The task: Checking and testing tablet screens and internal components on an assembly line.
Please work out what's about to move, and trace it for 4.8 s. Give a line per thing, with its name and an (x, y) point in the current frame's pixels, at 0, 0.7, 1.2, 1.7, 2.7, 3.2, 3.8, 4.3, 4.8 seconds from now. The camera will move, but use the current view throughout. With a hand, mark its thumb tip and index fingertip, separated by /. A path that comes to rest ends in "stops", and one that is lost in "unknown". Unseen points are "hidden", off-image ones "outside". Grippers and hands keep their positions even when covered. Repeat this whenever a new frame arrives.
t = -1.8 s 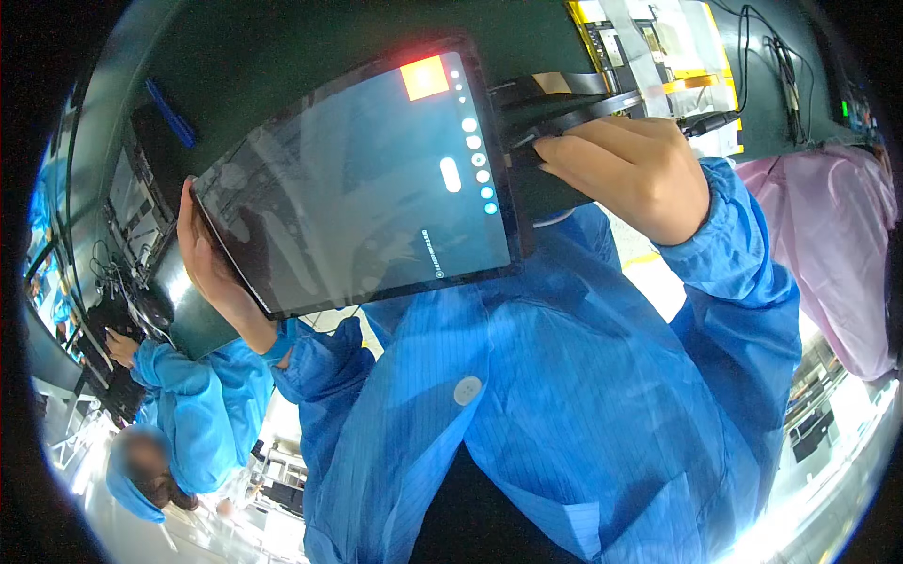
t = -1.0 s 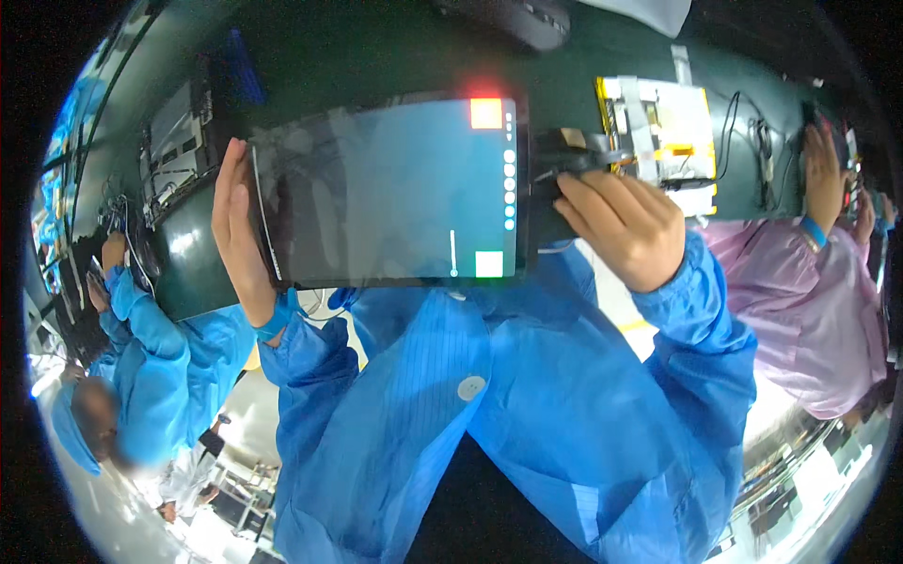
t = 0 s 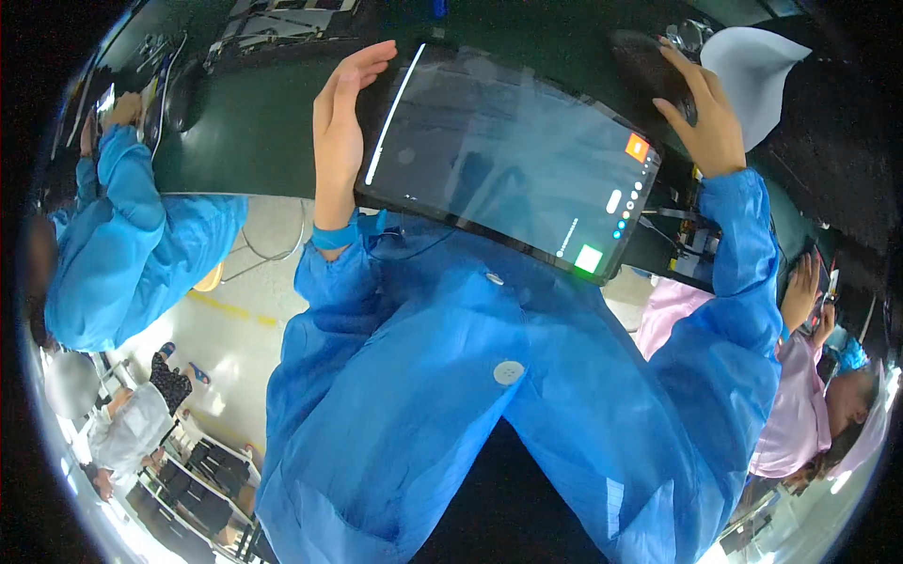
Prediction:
tablet screen assembly: (508, 158) (508, 158) (525, 159) (585, 167) (516, 162) (522, 168) (519, 156) stops
black USB adapter cable: hidden (697, 245) (701, 249) (693, 252) (684, 250) (684, 248) (728, 229) hidden hidden
black computer mouse: (652, 70) (660, 97) (660, 97) (660, 97) (660, 97) (660, 97) (660, 97) (641, 80) (649, 73)
left hand: (350, 67)/(391, 49) (644, 195)/(667, 131) (635, 196)/(671, 142) (651, 184)/(676, 126) (387, 87)/(400, 58) (406, 91)/(415, 60) (336, 83)/(347, 56) (376, 89)/(373, 58) (383, 84)/(377, 57)
right hand: (666, 101)/(667, 54) (652, 242)/(661, 225) (651, 242)/(655, 232) (650, 251)/(664, 242) (645, 239)/(645, 229) (640, 236)/(640, 225) (693, 206)/(708, 190) (658, 114)/(662, 61) (662, 100)/(666, 53)

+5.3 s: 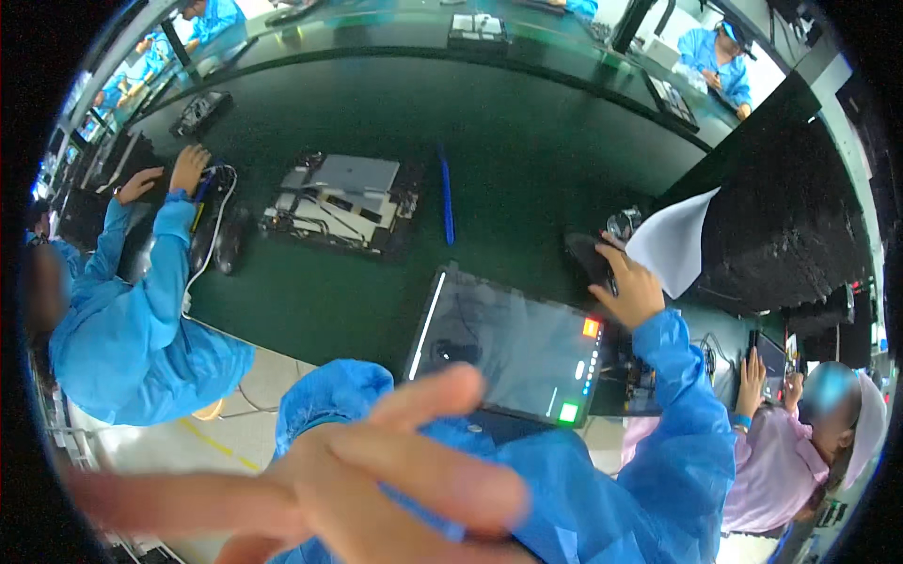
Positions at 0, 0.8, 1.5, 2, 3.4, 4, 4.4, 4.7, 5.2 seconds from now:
black USB adapter cable: hidden hidden (643, 382) (642, 383) (676, 320) (668, 331) stops
left hand: (251, 522)/(225, 332) (287, 562)/(279, 521) (595, 349)/(606, 312) (593, 350)/(607, 316) (498, 342)/(495, 298) (573, 349)/(590, 324) (592, 354)/(610, 326) (637, 367)/(652, 352) (639, 365)/(639, 362)
right hand: (599, 287)/(604, 247) (650, 328)/(652, 315) (603, 378)/(613, 374) (608, 378)/(614, 373) (669, 317)/(672, 309) (649, 350)/(638, 351) (637, 345)/(636, 350) (668, 352)/(661, 351) (647, 387)/(642, 372)

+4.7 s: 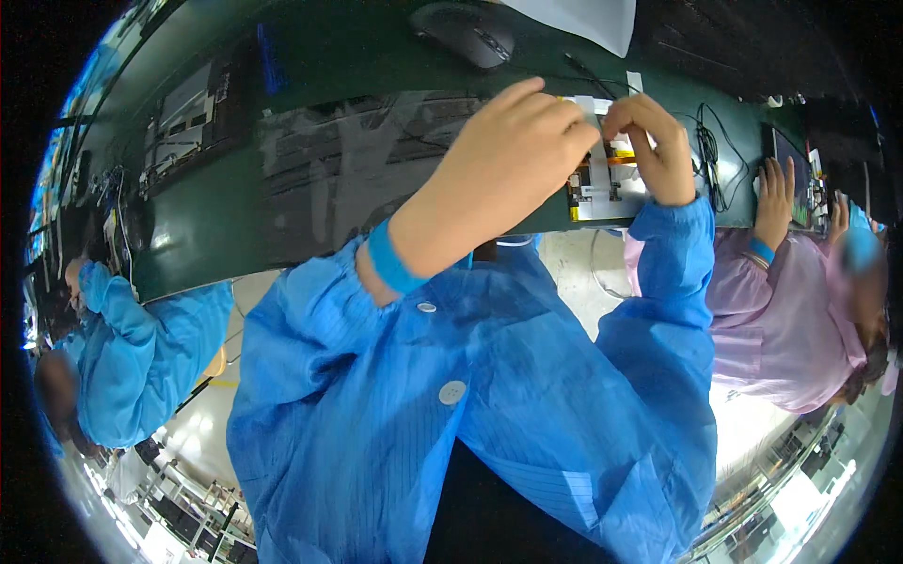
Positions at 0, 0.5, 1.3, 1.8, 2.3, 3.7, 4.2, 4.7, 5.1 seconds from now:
tablet screen assembly: (388, 172) (388, 172) (388, 172) (377, 173) (300, 47) (373, 162) stops
red pen: hidden hidden hidden hidden hidden hidden (799, 146) (775, 127) (805, 113)
left hand: (567, 158)/(585, 130) (582, 157)/(581, 153) (372, 201)/(331, 123) (382, 242)/(394, 197) (180, 146)/(199, 72) (267, 56)/(285, 54) (190, 114)/(190, 115) (211, 164)/(214, 165) (194, 150)/(207, 153)
right hand: (629, 135)/(615, 133) (612, 191)/(595, 169) (527, 212)/(519, 187) (521, 234)/(518, 178) (615, 159)/(636, 106) (798, 143)/(800, 146) (797, 156)/(793, 154) (791, 139)/(791, 143) (809, 119)/(815, 123)

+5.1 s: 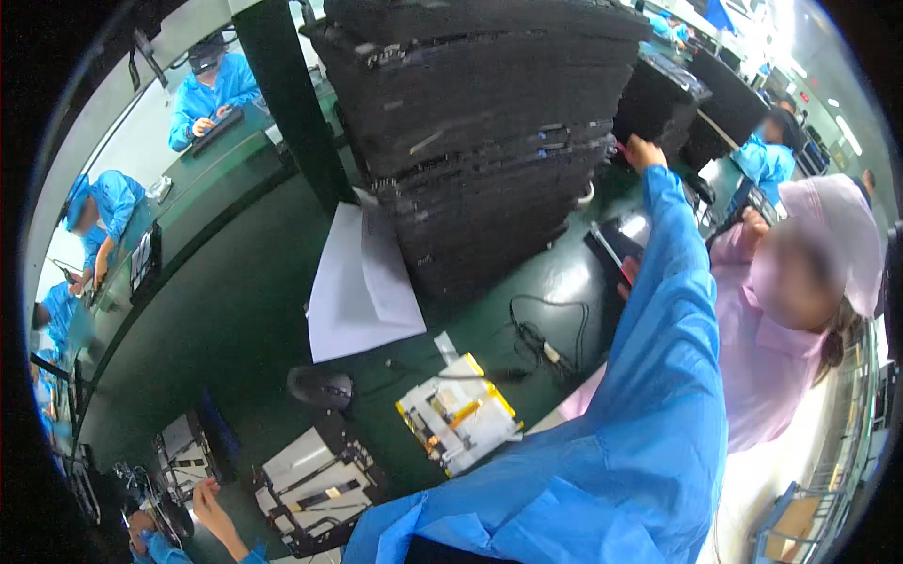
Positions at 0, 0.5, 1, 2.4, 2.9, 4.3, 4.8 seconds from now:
tablet screen assembly: (317, 486) (317, 486) (317, 486) (317, 486) (317, 486) (317, 486) (296, 508)
red pen: (622, 149) (629, 262) (350, 549) (426, 555) (585, 283) (585, 201) (436, 337)
black foam pad: (378, 479) (378, 479) (378, 479) (378, 479) (378, 479) (378, 479) (372, 527)
left hand: (203, 483)/(212, 482) (193, 446)/(201, 436) (174, 432)/(181, 401) (178, 437)/(188, 417) (210, 464)/(220, 452) (208, 468)/(214, 449) (269, 527)/(246, 507)
right hand: (628, 151)/(635, 148) (625, 239)/(624, 207) (365, 515)/(378, 506) (475, 486)/(459, 469) (572, 249)/(585, 230) (622, 180)/(627, 184) (422, 468)/(410, 445)

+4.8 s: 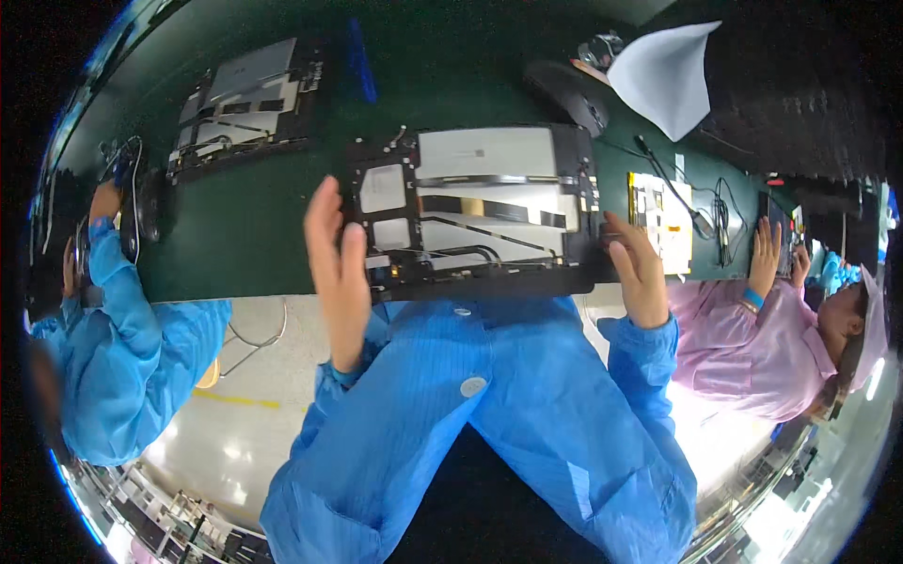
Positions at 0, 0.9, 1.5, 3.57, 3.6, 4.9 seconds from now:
tablet screen assembly: (473, 204) outside outside stops
black foam pad: (480, 285) outside outside stops
right hand: (613, 246)/(612, 215) outside outside unknown

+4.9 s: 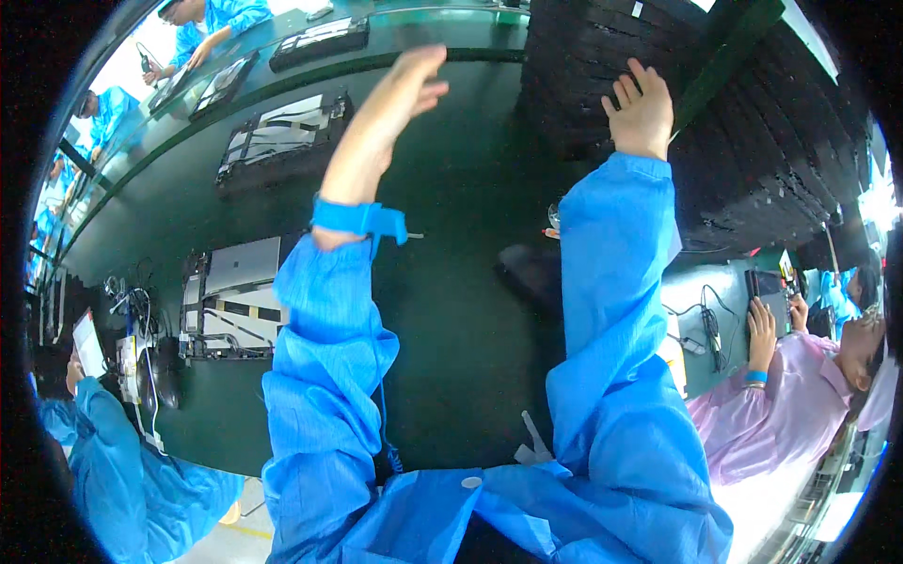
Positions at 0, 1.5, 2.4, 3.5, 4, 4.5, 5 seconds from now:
stack of screens and black foam pads: (593, 78) (571, 77) (542, 99) (486, 31) (505, 19) (479, 33) (492, 61)
left hand: (429, 52)/(437, 53) (459, 119)/(456, 107) (456, 112)/(454, 109) (420, 91)/(432, 93) (360, 71)/(376, 69) (359, 71)/(392, 62) (343, 58)/(383, 44)
right hand: (654, 70)/(639, 63) (565, 104)/(554, 105) (797, 142)/(767, 87) (664, 42)/(654, 40) (583, 69)/(580, 56) (556, 86)/(553, 76) (541, 81)/(537, 76)

